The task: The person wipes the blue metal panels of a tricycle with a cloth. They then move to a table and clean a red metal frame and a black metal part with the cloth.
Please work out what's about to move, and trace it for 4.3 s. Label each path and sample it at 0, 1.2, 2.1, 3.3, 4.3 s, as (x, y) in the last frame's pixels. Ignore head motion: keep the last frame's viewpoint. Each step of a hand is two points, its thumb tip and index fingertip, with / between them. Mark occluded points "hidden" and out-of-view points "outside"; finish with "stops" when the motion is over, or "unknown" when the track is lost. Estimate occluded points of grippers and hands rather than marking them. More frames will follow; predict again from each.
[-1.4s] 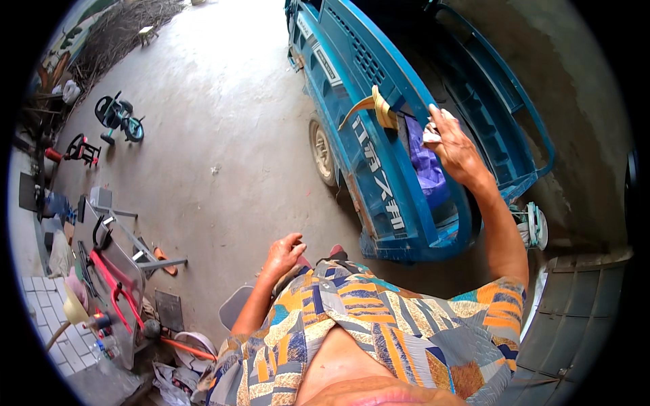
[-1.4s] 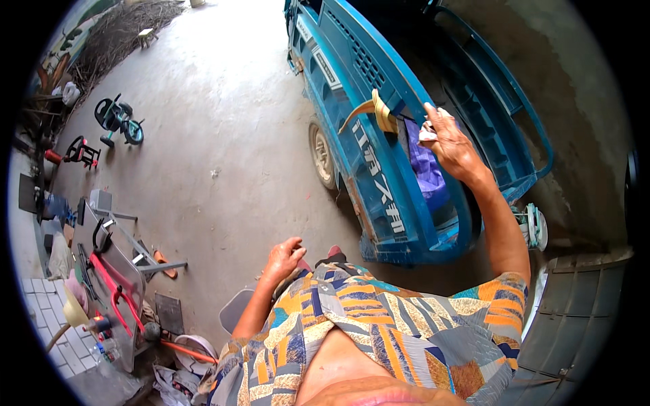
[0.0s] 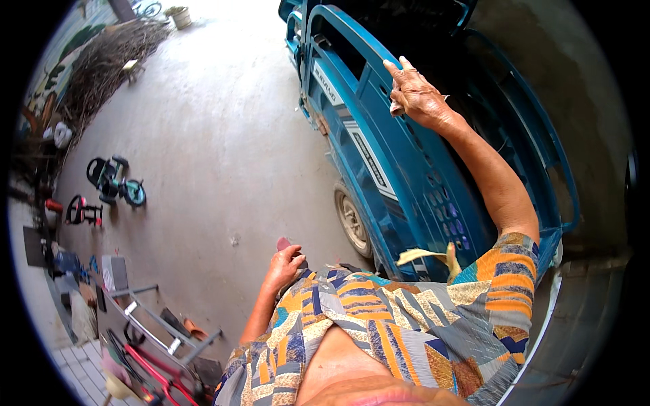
white and pink patterned cloth: (397, 101) (360, 72) (354, 72) (263, 23) (323, 44)
left hand: (303, 257)/(299, 248) (242, 158)/(242, 156) (233, 108)/(236, 106) (260, 22)/(266, 19) (318, 45)/(326, 43)
right hand: (392, 92)/(389, 64) (330, 63)/(330, 47) (339, 67)/(342, 55) (303, 2)/outside (319, 16)/(327, 4)

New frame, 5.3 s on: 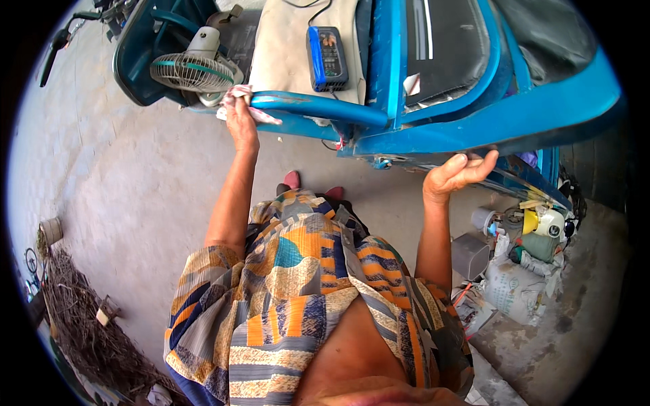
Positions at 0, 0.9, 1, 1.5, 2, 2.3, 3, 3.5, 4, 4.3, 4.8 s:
white and pink patterned cloth: (242, 101) (574, 47) hidden (394, 124) (404, 190) (467, 179) (480, 202) (455, 222) (420, 232) (415, 223) (373, 181)
left hand: (237, 98)/(244, 92) (575, 54)/(563, 26) unknown
right hand: (456, 155)/(490, 149) (430, 144)/(465, 134) (429, 144)/(466, 136) (416, 177)/(443, 162) (421, 187)/(422, 178) (496, 179)/(501, 175) (494, 204)/(495, 192) (482, 226)/(496, 221) (417, 232)/(421, 220) (412, 232)/(412, 220) (376, 203)/(377, 194)

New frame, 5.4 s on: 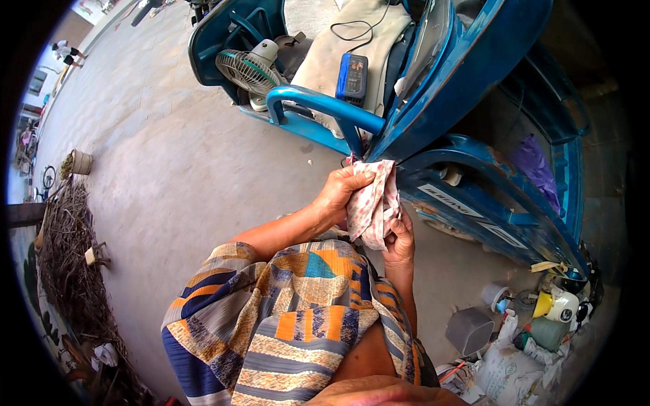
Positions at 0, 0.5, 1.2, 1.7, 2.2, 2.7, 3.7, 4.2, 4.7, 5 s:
white and pink patterned cloth: (374, 201) (400, 185) (436, 197) (454, 202) (467, 201) (478, 244) (552, 262) (521, 248) (515, 245) (513, 236)
left hand: (371, 174)/(378, 170) (399, 202)/(401, 200) (433, 239)/(459, 235) (469, 200)/(487, 190) (479, 196)/(498, 187) (487, 237)/(500, 242) (556, 256)/(567, 257) (530, 246)/(536, 245) (515, 246)/(529, 245) (515, 236)/(527, 243)
right hand: (395, 221)/(388, 197) (408, 232)/(428, 207) (451, 239)/(446, 222) (450, 255)/(451, 248) (450, 294)/(451, 288) (437, 314)/(435, 307) (478, 281)/(477, 278) (473, 315)/(471, 312) (454, 337)/(452, 334) (453, 339)/(450, 336)

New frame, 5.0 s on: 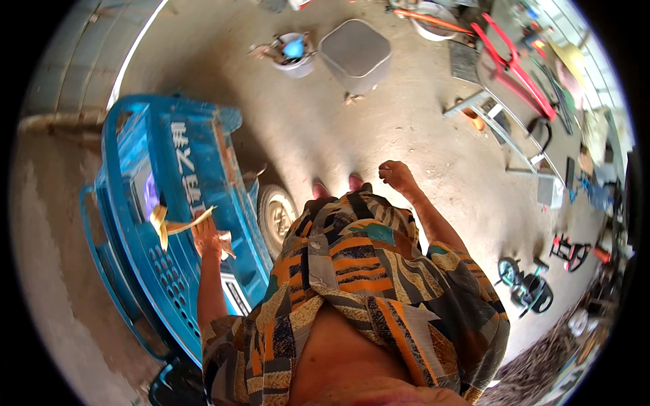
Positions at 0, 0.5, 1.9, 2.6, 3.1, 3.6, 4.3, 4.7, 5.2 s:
white and pink patterned cloth: (223, 244) (223, 194) (354, 121) (464, 151) (483, 124) (495, 111) (516, 180) (499, 183) (522, 122)
left hand: (219, 230)/(206, 213) (220, 179)/(213, 164) (337, 120)/(347, 111) (445, 138)/(446, 138) (461, 109)/(463, 110) (494, 85)/(495, 91) (496, 55)/(499, 50) (485, 37)/(493, 31) (486, 37)/(486, 35)
right hand: (380, 173)/(379, 173) (393, 175)/(394, 174) (354, 129)/(346, 128) (466, 150)/(465, 146) (491, 128)/(492, 121) (505, 131)/(498, 119) (523, 187)/(524, 179) (505, 194)/(504, 185) (531, 133)/(527, 126)

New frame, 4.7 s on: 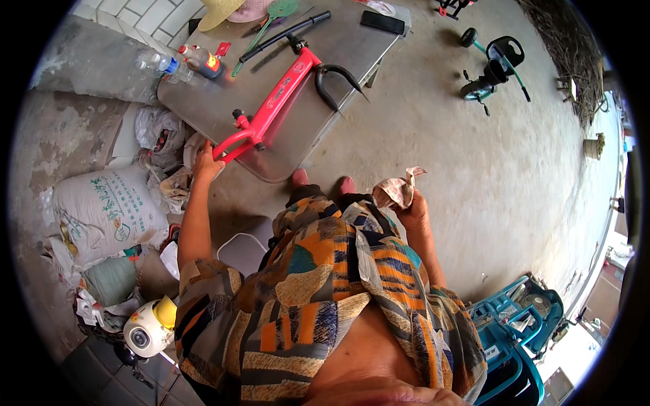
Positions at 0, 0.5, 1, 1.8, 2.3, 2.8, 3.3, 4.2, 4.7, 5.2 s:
white and pink patterned cloth: (396, 190) (329, 157) (259, 130) (300, 80) (282, 118) (298, 115) (297, 152) (262, 184) (266, 163) (244, 203)
red bike frame with black handlebar and fork: (281, 93) (287, 95) (283, 96) (280, 102) (283, 97) (307, 94) (311, 99) stops
left hand: (223, 161)/(212, 143) (222, 157)/(219, 153) (225, 164)/(217, 156) (226, 197)/(220, 181) (234, 189)/(227, 173) (258, 170)/(254, 160) (262, 159)/(263, 150) (258, 159)/(261, 151) (253, 153)/(251, 148) (276, 129)/(284, 140)
right hand: (409, 184)/(399, 181) (342, 146)/(333, 145) (261, 128)/(261, 124) (297, 79)/(301, 73) (280, 122)/(274, 113) (307, 117)/(304, 110) (306, 142)/(300, 139) (267, 181)/(261, 176) (265, 154)/(259, 154) (237, 194)/(234, 193)

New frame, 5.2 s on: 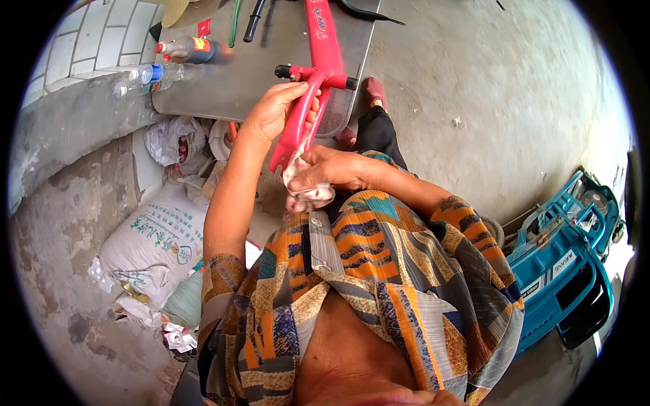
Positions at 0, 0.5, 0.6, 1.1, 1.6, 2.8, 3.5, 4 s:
white and pink patterned cloth: (307, 188) (291, 193) (300, 124) (315, 85) (288, 47) (281, 49) (278, 52) (260, 45)
red bike frame with black handlebar and fork: (324, 41) (323, 35) (318, 37) (315, 35) (297, 74) (279, 103) (273, 101) (205, 77)
left hand: (305, 84)/(320, 93) (313, 90)/(324, 95) (314, 100)/(320, 100) (314, 122)/(307, 119) (301, 132)/(289, 134) (262, 146)/(255, 150) (220, 66)/(216, 67) (181, 46)/(174, 46)
right hand: (294, 181)/(289, 179) (283, 171)/(275, 176) (299, 102)/(291, 102) (313, 61)/(303, 55) (296, 61)/(286, 54) (292, 64)/(275, 59) (289, 68)/(274, 60) (278, 66)/(258, 54)

